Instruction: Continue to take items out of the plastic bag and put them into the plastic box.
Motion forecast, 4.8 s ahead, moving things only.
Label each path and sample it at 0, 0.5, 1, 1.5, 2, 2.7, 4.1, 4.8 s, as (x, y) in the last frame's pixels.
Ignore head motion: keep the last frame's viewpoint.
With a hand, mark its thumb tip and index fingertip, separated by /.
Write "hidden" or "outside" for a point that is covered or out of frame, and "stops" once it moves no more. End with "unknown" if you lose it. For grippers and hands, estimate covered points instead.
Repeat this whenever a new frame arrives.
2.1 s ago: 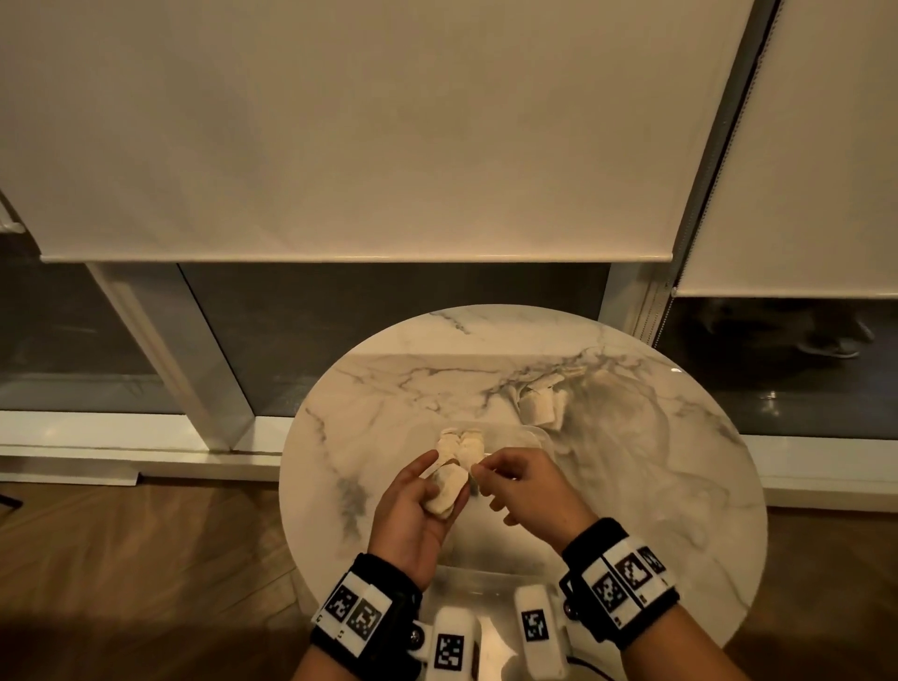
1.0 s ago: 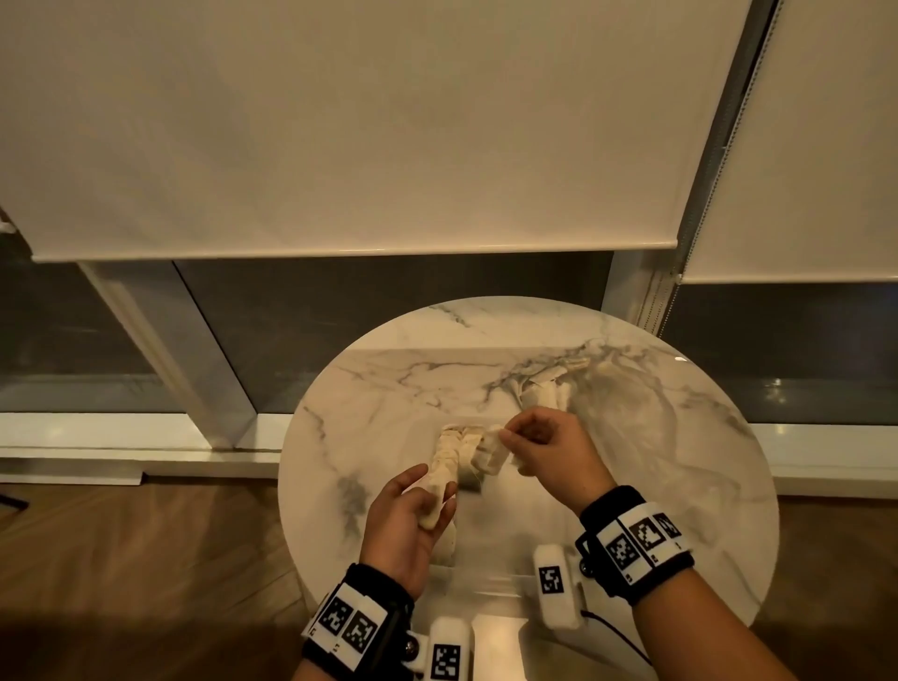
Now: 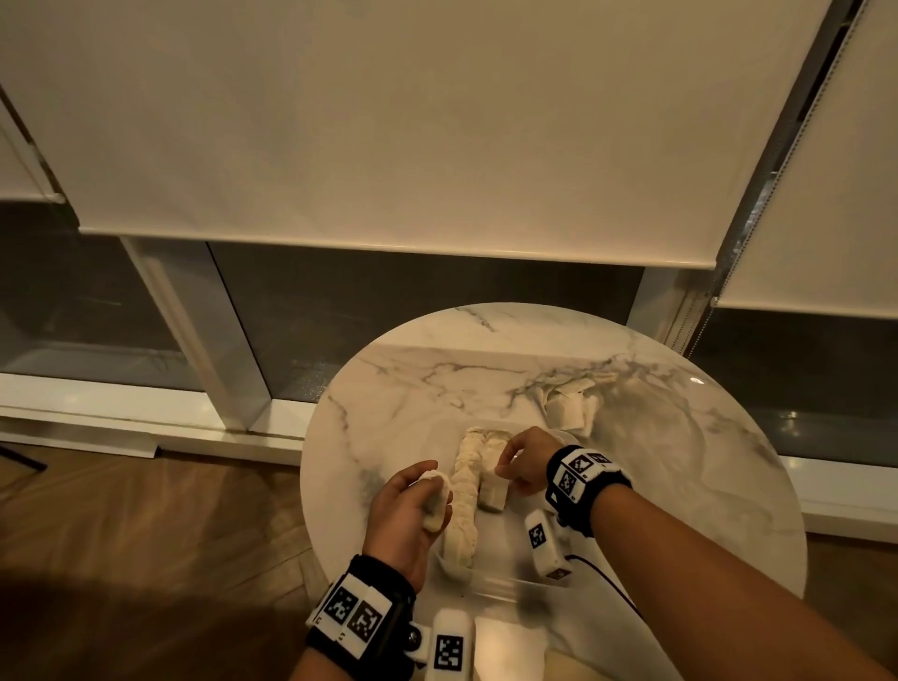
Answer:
white tea bag: (436, 501) (439, 500) (488, 504) (521, 499) (545, 489) (508, 499) (485, 490) (485, 490)
left hand: (439, 481)/(439, 465) (443, 481)/(442, 464) (487, 485)/(474, 465) (516, 514)/(501, 465) (508, 503)/(500, 476) (455, 507)/(452, 481) (448, 526)/(443, 502) (449, 522)/(445, 503)
right hand: (496, 473)/(502, 472) (495, 470)/(500, 467) (501, 451)/(501, 469) (519, 481)/(520, 485) (540, 463)/(544, 467) (506, 482)/(508, 485) (509, 480)/(506, 486) (488, 500)/(492, 498)

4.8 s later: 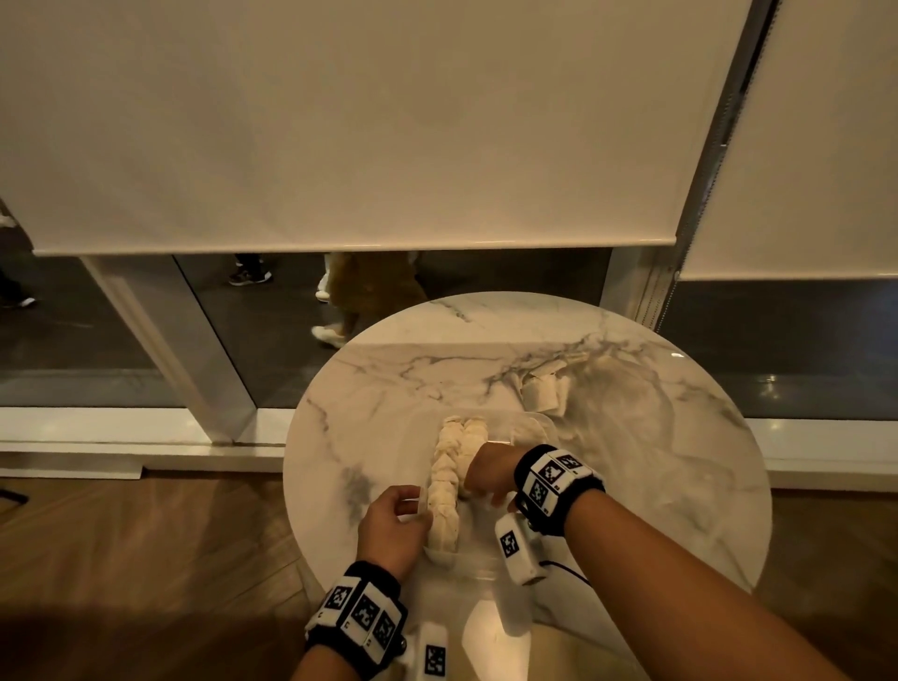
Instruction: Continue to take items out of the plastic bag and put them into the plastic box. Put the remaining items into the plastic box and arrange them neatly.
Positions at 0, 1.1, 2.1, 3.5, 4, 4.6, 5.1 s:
clear plastic bag: (620, 424) (620, 424) (624, 440) (569, 408) (567, 402) (579, 416) (598, 386)
left hand: (431, 511)/(426, 493) (401, 503)/(398, 488) (591, 516)/(605, 507) (553, 467)/(555, 463) (548, 459)/(557, 462) (531, 431)/(542, 427) (514, 441)/(577, 481)
right hand: (467, 486)/(472, 484) (583, 491)/(567, 485) (591, 457)/(577, 472) unknown

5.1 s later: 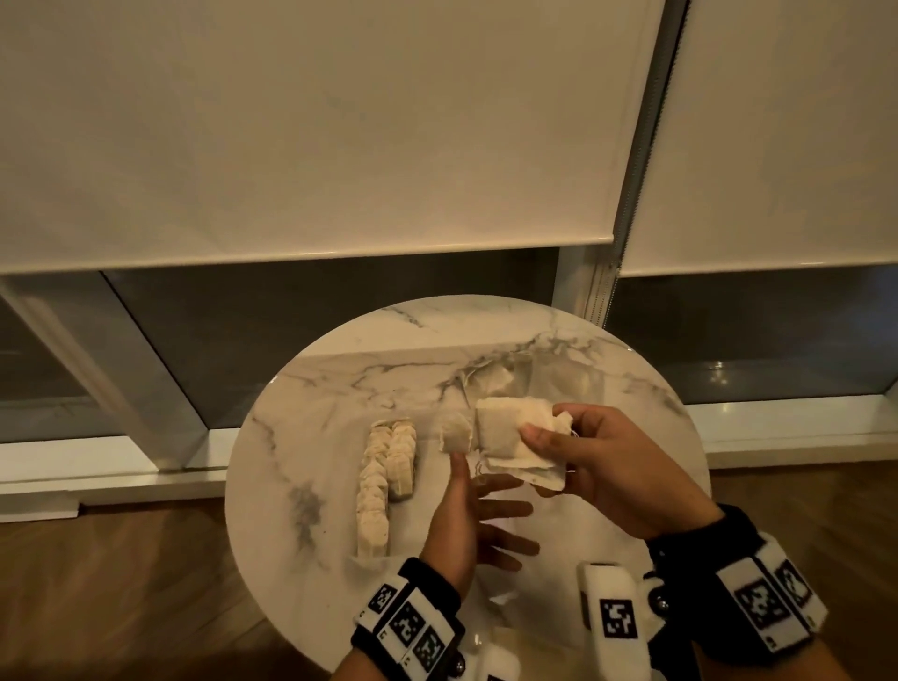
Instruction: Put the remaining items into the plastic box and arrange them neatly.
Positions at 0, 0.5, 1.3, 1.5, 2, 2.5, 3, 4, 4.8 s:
bunch of white tea bags: (519, 437) (445, 475) (413, 476) (393, 477) (373, 481) (365, 485) stops
white tea bag: hidden hidden (436, 449) (434, 427) (433, 418) (435, 429) (441, 447) (445, 437) (443, 424)
left hand: (456, 448)/(523, 482) (437, 454)/(451, 448) (402, 455)/(416, 445) (386, 462)/(397, 453) (366, 464)/(377, 460) (357, 465)/(368, 460) (350, 464)/(357, 461) (353, 460)/(360, 458) (355, 461)/(365, 457)
right hand: (530, 432)/(511, 437) (468, 467)/(467, 452) (448, 456)/(456, 459) (451, 426)/(455, 430) (456, 416)/(453, 398) (435, 422)/(427, 419) (448, 439)/(444, 435) (465, 413)/(453, 412) (430, 468)/(439, 460)

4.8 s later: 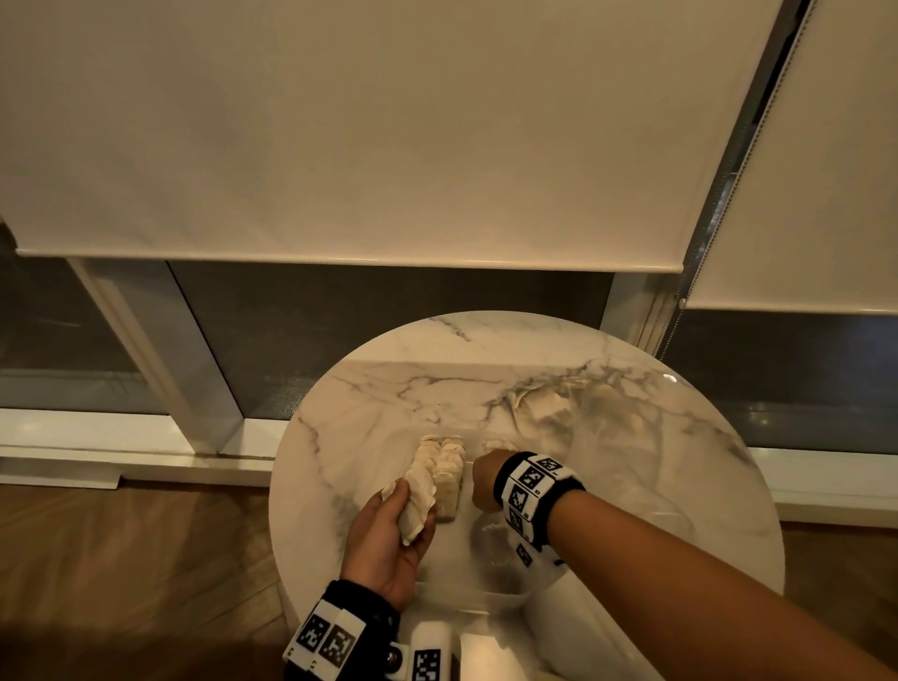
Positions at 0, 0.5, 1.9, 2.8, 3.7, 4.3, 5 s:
bunch of white tea bags: (414, 506) (377, 511) (385, 515) (385, 515) (388, 515) (404, 517) (430, 507)
white tea bag: hidden hidden (506, 500) (501, 474) (506, 461) (509, 453) (509, 453)
left hand: (409, 481)/(419, 477) (372, 492)/(381, 487) (379, 496)/(388, 490) (378, 495)/(388, 489) (382, 495)/(393, 486) (395, 497)/(405, 492) (418, 486)/(432, 478)
right hand: (479, 493)/(486, 485) (507, 541)/(510, 521) (498, 493)/(491, 482) (501, 441)/(496, 439) (486, 492)/(483, 478) (495, 502)/(500, 494) (448, 469)/(467, 502)

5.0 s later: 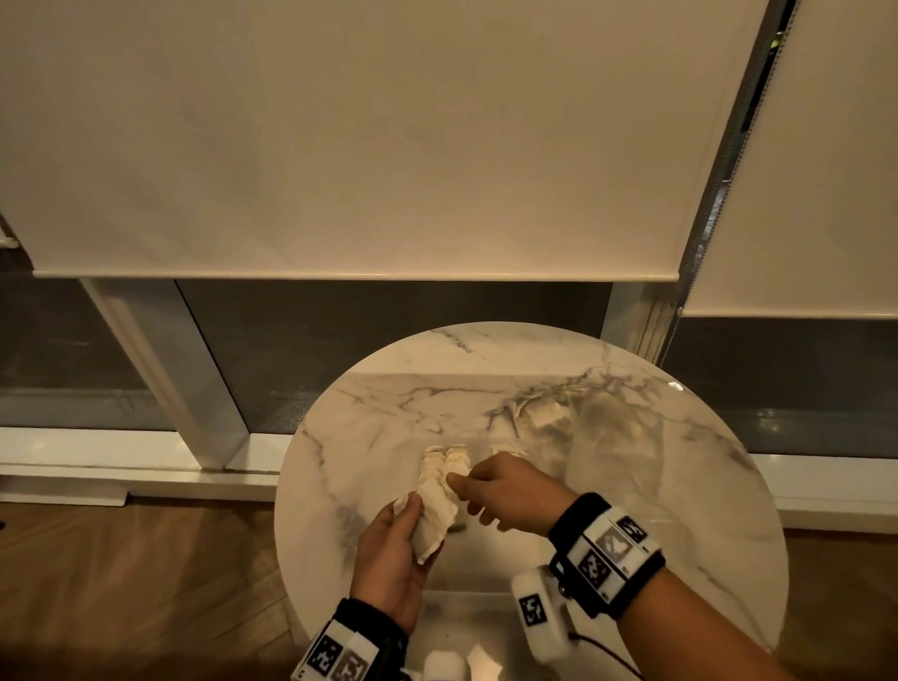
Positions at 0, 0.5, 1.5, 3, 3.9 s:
white tea bag: (436, 511) (473, 515) (505, 485) (514, 487) (514, 497)
left hand: (419, 495)/(433, 486) (446, 496)/(458, 489) (405, 498)/(412, 496) stops
right hand: (449, 477)/(468, 510) (488, 514)/(493, 514) (513, 466)/(493, 466) (521, 465)/(510, 455) (480, 477)/(472, 467)

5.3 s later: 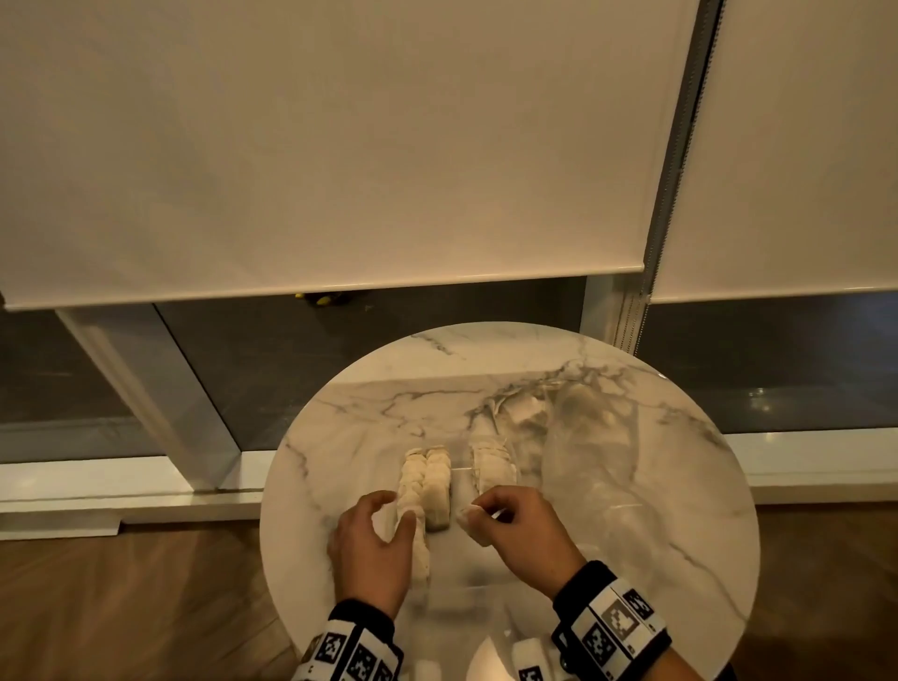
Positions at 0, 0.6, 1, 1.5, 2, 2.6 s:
white tea bag: (470, 522) (447, 540) (438, 536) (430, 521) stops
left hand: (411, 514)/(399, 499) (393, 540)/(387, 516) (389, 547)/(386, 517) (388, 542)/(383, 514) (386, 542)/(382, 514) (427, 545)/(370, 504)
right hand: (466, 510)/(468, 523) (456, 534)/(454, 534) (447, 532)/(445, 525) (446, 516)/(443, 507) (429, 506)/(438, 500) (511, 519)/(509, 514)

